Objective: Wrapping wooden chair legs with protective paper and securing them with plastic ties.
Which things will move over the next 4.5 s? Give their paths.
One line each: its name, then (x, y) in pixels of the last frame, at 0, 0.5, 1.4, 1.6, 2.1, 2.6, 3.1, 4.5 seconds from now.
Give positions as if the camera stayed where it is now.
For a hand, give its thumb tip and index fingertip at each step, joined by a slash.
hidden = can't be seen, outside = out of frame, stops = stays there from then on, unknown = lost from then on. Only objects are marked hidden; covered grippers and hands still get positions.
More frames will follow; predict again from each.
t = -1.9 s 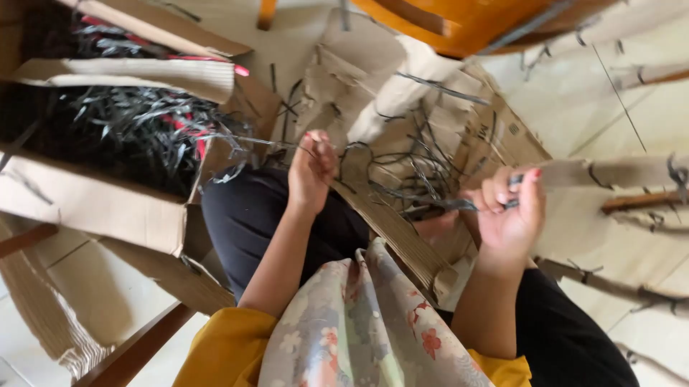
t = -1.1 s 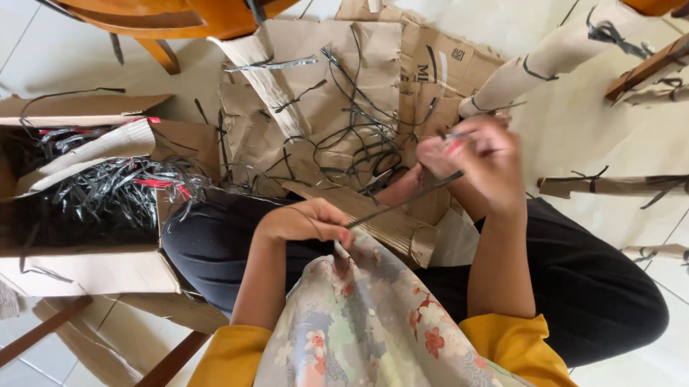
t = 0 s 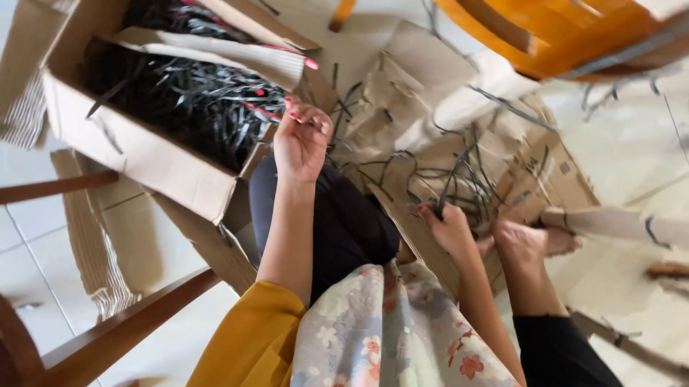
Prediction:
dark plastic tie: (441, 199) (310, 111) (320, 119) (338, 140) (398, 177) (384, 168) (412, 192) (442, 114)
left hand: (290, 104)/(291, 102) (262, 121)/(271, 124) (234, 199)/(270, 178) (312, 183)/(284, 150) (356, 122)/(372, 127) (370, 121)/(374, 121) (402, 141)/(376, 113) (416, 112)/(432, 113)
right hand: (421, 207)/(421, 210) (286, 127)/(298, 134) (297, 154)/(298, 144) (318, 164)/(316, 155) (448, 197)/(438, 199) (419, 196)/(445, 169) (477, 171)/(462, 177) (446, 144)/(438, 141)

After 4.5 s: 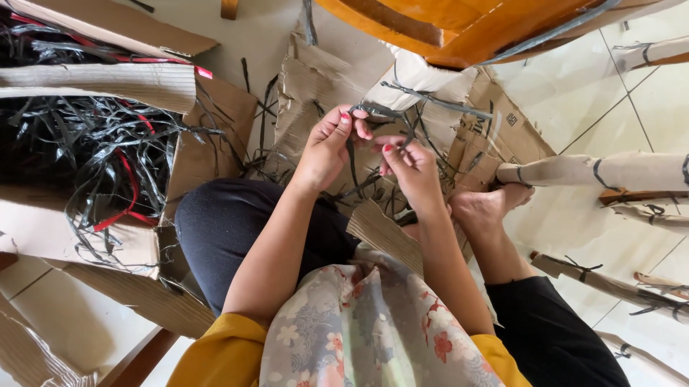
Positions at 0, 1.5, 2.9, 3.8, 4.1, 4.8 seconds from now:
dark plastic tie: (375, 112) (388, 145) (349, 138) (355, 165) (360, 157) (365, 161)
left hand: (345, 114)/(364, 111) (353, 149)/(351, 145) (327, 142)/(331, 152) (366, 151)/(362, 152) (366, 153)/(361, 147) (362, 158)/(359, 154)
right hand: (386, 145)/(377, 141) (426, 156)/(423, 152) (370, 142)/(367, 140) (354, 199)/(347, 193) (379, 177)/(383, 170) (390, 158)/(388, 159)

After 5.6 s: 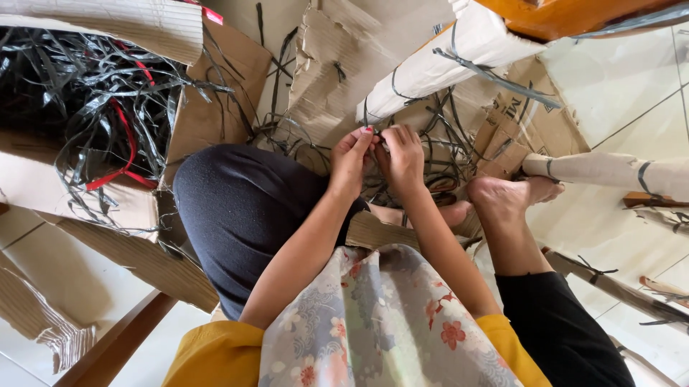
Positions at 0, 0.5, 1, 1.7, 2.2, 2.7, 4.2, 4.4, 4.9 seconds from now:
dark plastic tie: (375, 129) (374, 131) (375, 131) (374, 137) (374, 130) (375, 137) (372, 117) (373, 117) (379, 116)
left hand: (370, 132)/(373, 131) (373, 134)/(380, 133) (372, 137)/(383, 135) (367, 130)/(369, 124) (374, 130)/(371, 138) (377, 140)/(375, 138) (343, 109)/(348, 128) (349, 114)/(357, 129) (378, 126)/(378, 126)
right hand: (374, 139)/(382, 142) (382, 135)/(386, 141) (383, 136)/(387, 149) (388, 166)/(380, 173) (388, 167)/(387, 188) (388, 172)/(379, 179) (397, 120)/(419, 134) (404, 113)/(422, 126) (413, 110)/(416, 119)

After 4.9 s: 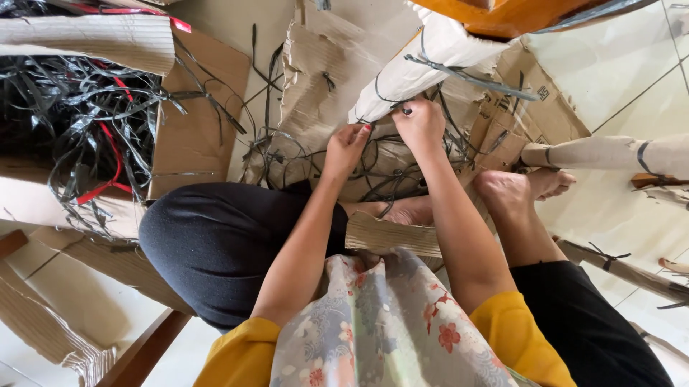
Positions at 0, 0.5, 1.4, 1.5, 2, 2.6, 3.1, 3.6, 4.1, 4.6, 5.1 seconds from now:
dark plastic tie: (368, 120) (370, 118) (379, 141) (379, 141) (374, 123) stops
left hand: (368, 130)/(368, 130) (375, 127)/(378, 121) (387, 126)/(380, 122) (390, 126)/(382, 121) (389, 124)/(381, 119) (378, 121)/(379, 122) (374, 123)/(374, 132) (377, 127)/(374, 130) (371, 132)/(364, 130) (376, 131)/(377, 123) (368, 133)/(368, 129)
right hand: (401, 111)/(405, 120) (395, 113)/(410, 121) (363, 177)/(373, 182) (358, 180)/(369, 187) (383, 136)/(390, 123) (385, 132)/(388, 125) (385, 130)/(383, 121) (384, 124)/(389, 114) (382, 128)/(388, 117) (383, 131)/(388, 115) (383, 132)/(384, 121)

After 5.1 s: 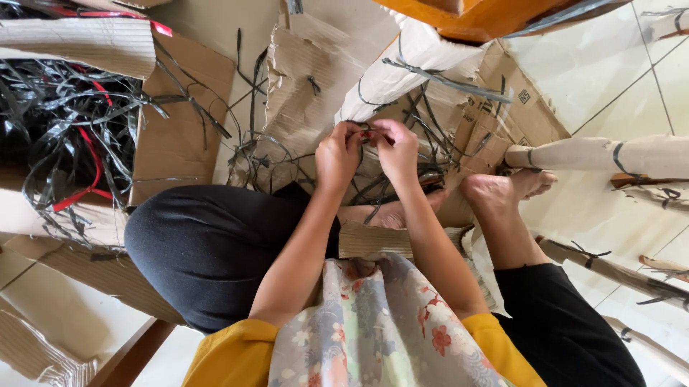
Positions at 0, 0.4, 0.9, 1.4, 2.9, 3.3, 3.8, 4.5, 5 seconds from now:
wooden chair with partly wrapped legs: (479, 19) (479, 19) (479, 19) (479, 19) (479, 19) (479, 19) (479, 19) (479, 19) outside
loose dark plastic tie strands: hidden hidden hidden hidden (404, 132) (408, 150) (437, 140) (439, 81) (512, 59)
left hand: (357, 136)/(356, 133) (353, 137)/(348, 141) (344, 139)/(350, 142) (350, 141)/(355, 144) (380, 169)/(390, 158) (406, 166)/(416, 134) (421, 188)/(431, 169) (377, 162)/(394, 154) (326, 154)/(306, 125)
right hand: (371, 135)/(372, 124) (370, 129)/(368, 126) (380, 118)/(377, 122) (381, 114)/(377, 113) (405, 135)/(414, 135) (404, 158)/(412, 154) (416, 143)/(417, 141) (381, 91)/(439, 73) (386, 59)/(414, 25)

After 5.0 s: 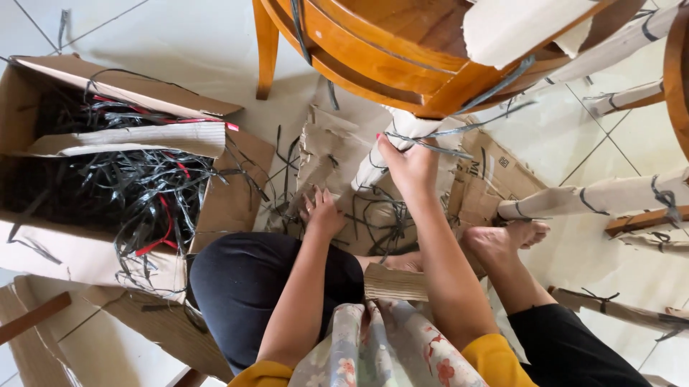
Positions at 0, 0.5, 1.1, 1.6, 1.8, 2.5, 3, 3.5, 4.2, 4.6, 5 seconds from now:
wooden chair with partly wrapped legs: (420, 54) (446, 45) (455, 44) (451, 51) (453, 43) (433, 59) (412, 32) (399, 33) (442, 43) (441, 54) (432, 71)
loose dark plastic tie strands: (468, 127) (500, 121) (499, 146) (479, 150) (473, 151) hidden hidden hidden (366, 224) (372, 230) (367, 230)
left hand: (342, 214)/(325, 191) (337, 208)/(305, 178) (335, 196)/(321, 170) (333, 129)/(300, 94) (322, 82)/(288, 48) (301, 123)/(280, 107) (316, 131)/(291, 119) (354, 126)/(330, 112) (378, 130)/(354, 117) (378, 138)/(357, 119) (379, 150)/(364, 131)
right hand: (384, 133)/(400, 112) (413, 142)/(427, 121) (450, 155)/(462, 135) (410, 153)/(433, 163) (403, 165)/(455, 171) (410, 178)/(419, 167) (431, 161)/(441, 149) (425, 174)/(468, 156) (367, 238)/(370, 224) (389, 248)/(392, 242) (375, 241)/(375, 231)

